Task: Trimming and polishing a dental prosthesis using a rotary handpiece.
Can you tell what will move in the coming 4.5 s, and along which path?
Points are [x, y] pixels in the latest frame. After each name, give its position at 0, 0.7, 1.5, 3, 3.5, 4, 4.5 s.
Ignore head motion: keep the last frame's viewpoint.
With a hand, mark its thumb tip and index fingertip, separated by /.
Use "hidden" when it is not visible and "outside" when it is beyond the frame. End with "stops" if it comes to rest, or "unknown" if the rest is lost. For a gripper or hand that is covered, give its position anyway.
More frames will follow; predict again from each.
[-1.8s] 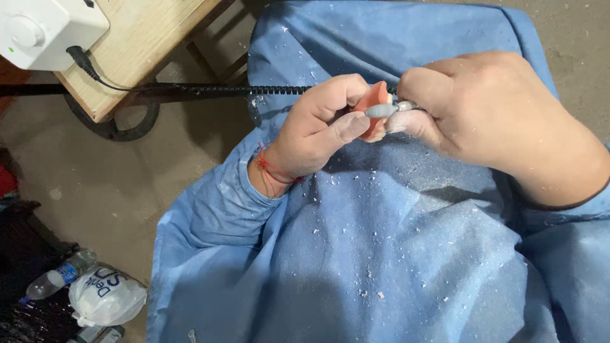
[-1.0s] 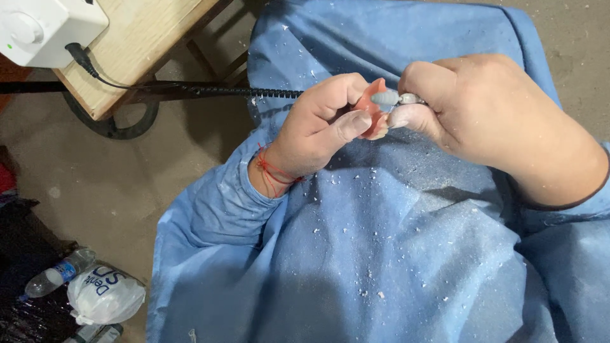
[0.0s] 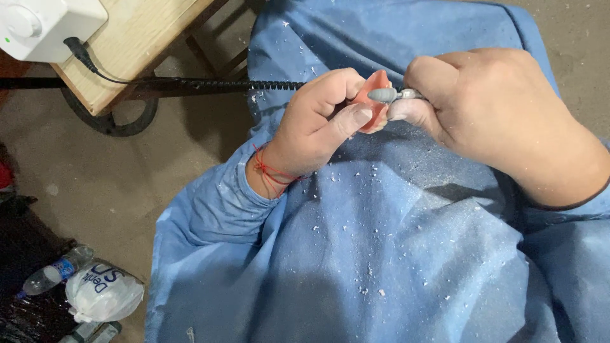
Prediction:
left hand: [366, 106]/[370, 120] [370, 101]/[371, 114] [360, 100]/[366, 111] [364, 104]/[387, 101] [363, 106]/[370, 120] [365, 104]/[380, 109] [368, 98]/[373, 112]
right hand: [393, 109]/[442, 94] [389, 106]/[444, 88] [381, 102]/[454, 87] [391, 112]/[422, 91] [392, 107]/[415, 91] [388, 106]/[440, 93] [383, 108]/[444, 89]

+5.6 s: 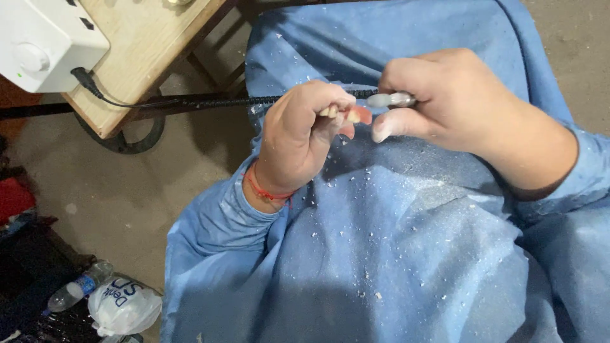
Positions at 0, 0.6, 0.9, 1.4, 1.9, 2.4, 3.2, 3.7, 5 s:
pink partial denture: [346, 117] [359, 126] [359, 130] [361, 130] [365, 139] [364, 147] [346, 124] [354, 132] [362, 137]
corded rotary handpiece with grey bur: [401, 99] [398, 112] [401, 121] [399, 118] [390, 116] [387, 129] [405, 93] [406, 111] [396, 99]
left hand: [338, 112]/[347, 107] [345, 117]/[353, 109] [354, 120]/[357, 112] [359, 122]/[358, 115] [366, 130]/[358, 122] [367, 146]/[352, 125] [347, 120]/[350, 105] [352, 122]/[360, 116] [364, 126]/[369, 121]
right hand: [375, 136]/[392, 101] [377, 132]/[382, 118] [371, 133]/[383, 120] [376, 133]/[386, 121] [379, 146]/[382, 122] [386, 162]/[368, 130] [368, 110]/[395, 98] [384, 119]/[392, 104] [393, 122]/[398, 105]

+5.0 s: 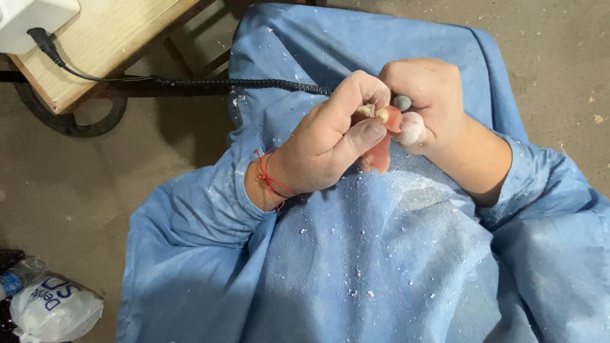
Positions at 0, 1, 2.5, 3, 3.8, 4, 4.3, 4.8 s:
pink partial denture: [377, 133] [361, 116] [362, 105] [369, 107] [375, 118] [376, 120] [379, 126] [377, 133]
corded rotary handpiece with grey bur: [402, 102] [412, 95] [399, 92] [405, 81] [410, 89] [413, 97] [412, 107] [412, 106]
left hand: [385, 121]/[382, 119] [363, 112]/[373, 108] [356, 100]/[367, 88] [363, 105]/[371, 97] [375, 113]/[379, 110] [374, 110]/[379, 106] [381, 112]/[387, 114] [379, 115]/[388, 116]
right hand: [402, 123]/[399, 109] [377, 126]/[406, 92] [370, 103]/[417, 88] [370, 107]/[424, 83] [388, 125]/[403, 94] [392, 116]/[397, 100] [389, 127]/[398, 100] [396, 140]/[395, 102]

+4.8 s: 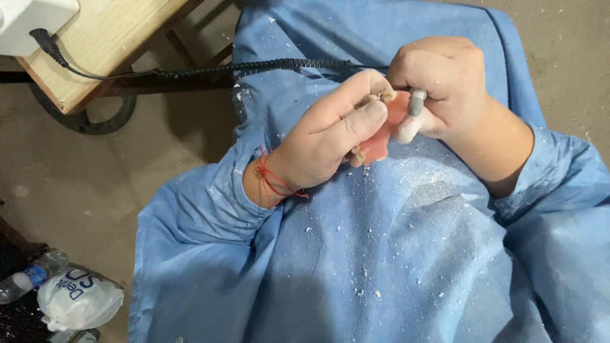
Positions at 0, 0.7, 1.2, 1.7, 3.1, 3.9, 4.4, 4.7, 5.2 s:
pink partial denture: [380, 126] [379, 119] [389, 112] [391, 106] [387, 102] [389, 115] [369, 85] [376, 95] [382, 104]
corded rotary handpiece with grey bur: [418, 95] [409, 108] [417, 107] [427, 92] [422, 90] [437, 87] [427, 95] [421, 88] [408, 87]
left hand: [382, 107]/[393, 107] [380, 99]/[391, 109] [376, 96]/[387, 90] [373, 91]/[387, 82] [370, 87]/[383, 82] [378, 96]/[383, 104] [358, 78]/[358, 54] [368, 83]/[375, 45] [371, 90]/[383, 56]
right hand: [401, 132]/[401, 91] [399, 119]/[400, 98] [415, 123]/[404, 107] [422, 108]/[406, 111] [400, 121]/[394, 79] [418, 125]/[419, 89] [402, 120]/[419, 98] [389, 119]/[404, 97] [396, 130]/[377, 86]

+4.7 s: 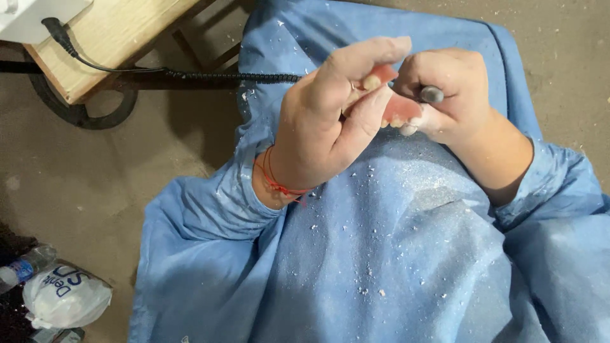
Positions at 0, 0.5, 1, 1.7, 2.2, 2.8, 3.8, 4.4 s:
pink partial denture: [389, 97] [394, 106] [393, 107] [380, 100] [395, 96] [374, 119] [362, 114] [378, 113]
corded rotary handpiece with grey bur: [429, 94] [416, 93] [417, 94] [459, 82] [471, 98] [421, 102] [419, 98] [425, 97]
left hand: [381, 86]/[391, 49] [383, 93]/[398, 59] [378, 91]/[405, 57] [383, 88]/[381, 76] [403, 121]/[421, 58] [382, 137]/[411, 59] [377, 120]/[383, 45] [389, 142]/[385, 93]
right hand: [397, 122]/[412, 102] [404, 134]/[386, 92] [398, 130]/[391, 94] [420, 86]/[409, 65] [415, 102]/[425, 98] [394, 128]/[432, 109] [384, 121]/[443, 104] [398, 133]/[425, 97]

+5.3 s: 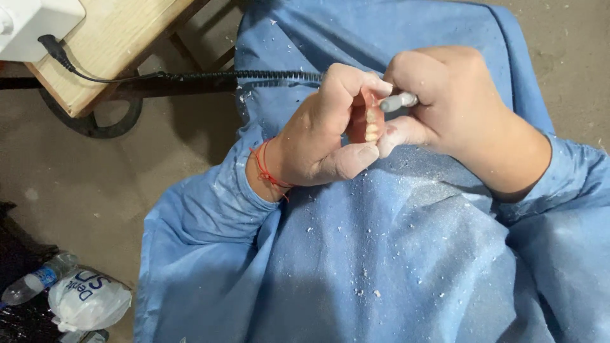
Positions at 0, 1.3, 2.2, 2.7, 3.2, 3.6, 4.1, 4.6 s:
pink partial denture: [367, 117] [381, 91] [376, 93] [356, 105] [353, 100] stops
corded rotary handpiece with grey bur: [407, 99] [414, 91] [418, 92] [424, 91] [421, 87] [421, 82] [415, 80] [415, 90]
left hand: [376, 146]/[380, 89] [388, 134]/[382, 44] [391, 127]/[374, 49] [360, 100]/[363, 66] [359, 92]/[362, 70] [356, 92]/[357, 73] [353, 87]/[352, 73] [350, 89]/[346, 67]
right hand: [388, 151]/[401, 97] [412, 124]/[398, 86] [396, 106]/[409, 86] [378, 124]/[434, 91] [372, 120]/[463, 96] [368, 119]/[455, 91] [367, 117]/[451, 92] [364, 121]/[441, 94]

